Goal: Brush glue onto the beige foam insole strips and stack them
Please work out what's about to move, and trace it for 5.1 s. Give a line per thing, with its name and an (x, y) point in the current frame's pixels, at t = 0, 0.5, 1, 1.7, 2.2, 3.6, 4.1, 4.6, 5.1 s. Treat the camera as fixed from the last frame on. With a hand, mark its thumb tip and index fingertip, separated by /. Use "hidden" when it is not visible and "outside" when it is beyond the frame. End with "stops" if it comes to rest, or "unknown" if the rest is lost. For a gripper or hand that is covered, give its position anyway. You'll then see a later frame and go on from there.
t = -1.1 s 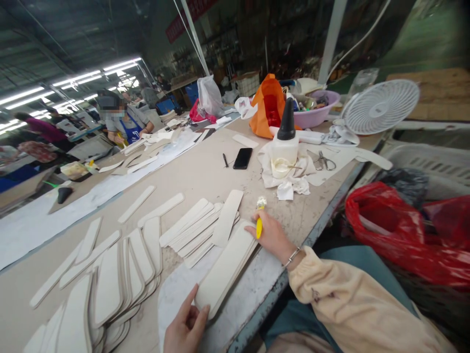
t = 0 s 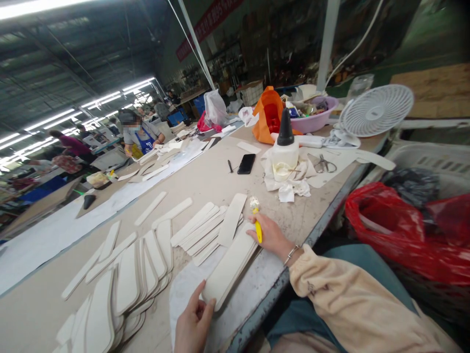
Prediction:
yellow glue brush: (258, 226) (258, 225) (266, 220) (276, 219) (281, 220) (281, 218) (281, 219) (279, 220) (270, 223)
beige insole with white foam layer: (231, 263) (229, 264) (222, 253) (220, 241) (226, 240) (230, 245) (231, 249) (230, 253) (230, 259)
left hand: (214, 296)/(205, 283) (212, 294)/(202, 286) (192, 270)/(186, 264) (190, 247)/(185, 233) (191, 249)/(182, 239) (175, 257)/(186, 247) (193, 262)/(193, 255) (192, 271)/(192, 257) (196, 284)/(197, 286)
right hand: (250, 231)/(252, 224) (250, 231)/(253, 224) (254, 228)/(261, 220) (260, 231)/(271, 221) (261, 226)/(273, 222) (263, 226)/(276, 219) (262, 225)/(275, 219) (261, 226)/(273, 220) (255, 231)/(266, 224)

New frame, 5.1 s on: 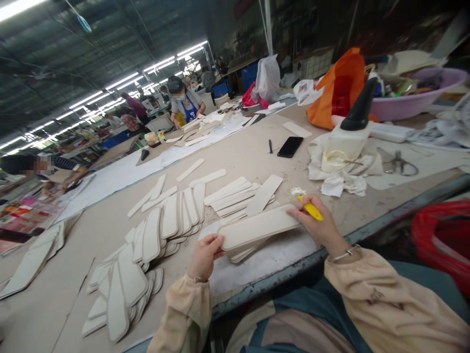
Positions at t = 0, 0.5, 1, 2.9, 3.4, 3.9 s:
yellow glue brush: (309, 207) (299, 212) (296, 212) (277, 207) (296, 215) (329, 229)
beige insole with white foam layer: (258, 227) (256, 232) (256, 231) hidden hidden (287, 227)
right hand: (290, 210)/(303, 207) (282, 215)/(294, 212) (280, 216)/(291, 212) (270, 229)/(275, 224) unknown

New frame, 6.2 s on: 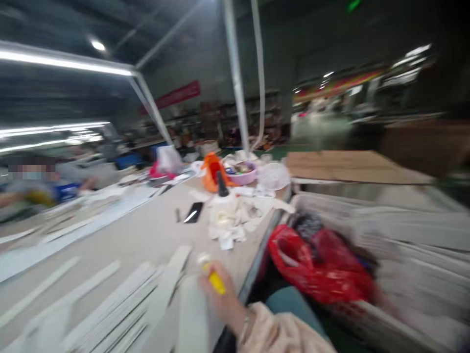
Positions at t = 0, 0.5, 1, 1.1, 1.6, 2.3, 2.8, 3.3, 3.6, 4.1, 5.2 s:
yellow glue brush: (213, 277) (206, 285) (199, 292) (204, 288) (205, 281) (149, 350) (184, 304) outside (186, 311) (195, 301) outside
beige insole with white foam layer: (192, 316) outside outside stops

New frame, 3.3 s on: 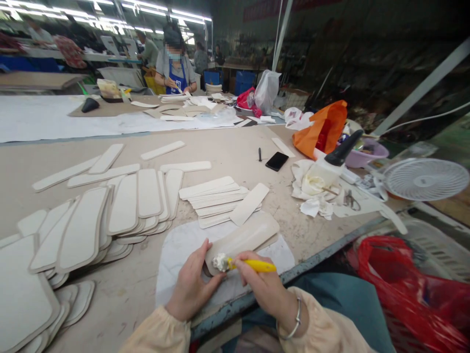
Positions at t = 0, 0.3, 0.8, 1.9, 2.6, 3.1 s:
yellow glue brush: (245, 265) (277, 234) (284, 233) (262, 257) (270, 263) (284, 246)
right hand: (239, 260)/(234, 265) (277, 227)/(274, 233) (285, 230)/(281, 230) (278, 251)/(260, 252) (267, 272)/(261, 257) (281, 254)/(273, 242)

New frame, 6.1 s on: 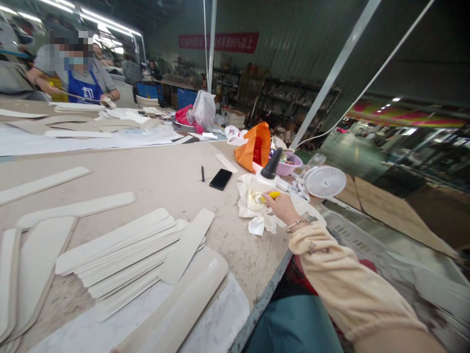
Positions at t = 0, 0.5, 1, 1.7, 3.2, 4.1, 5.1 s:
yellow glue brush: (270, 196) (279, 198) (269, 259) (235, 274) (227, 322) outside (200, 315)
right hand: (264, 194)/(265, 199) (279, 189)/(274, 199) (267, 250)/(259, 255) (228, 274)/(228, 276) (220, 333)/(212, 320) outside (198, 307)/(196, 314)

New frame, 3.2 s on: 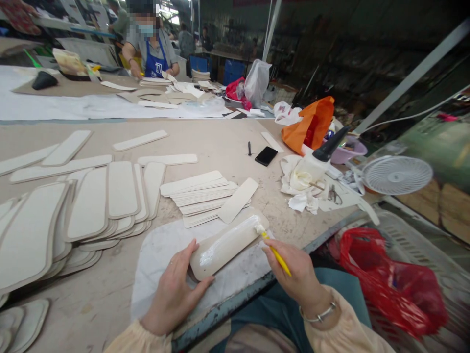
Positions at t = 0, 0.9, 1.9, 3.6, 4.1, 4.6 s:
yellow glue brush: (273, 250) (237, 264) (253, 241) hidden hidden (304, 213)
left hand: (208, 274)/(196, 242) (210, 277)/(196, 241) (207, 273)/(195, 242) (199, 251)/(191, 234) (228, 218)/(212, 210) (231, 212)/(222, 204)
right hand: (267, 255)/(263, 245) (240, 256)/(238, 262) (253, 235)/(248, 242) unknown

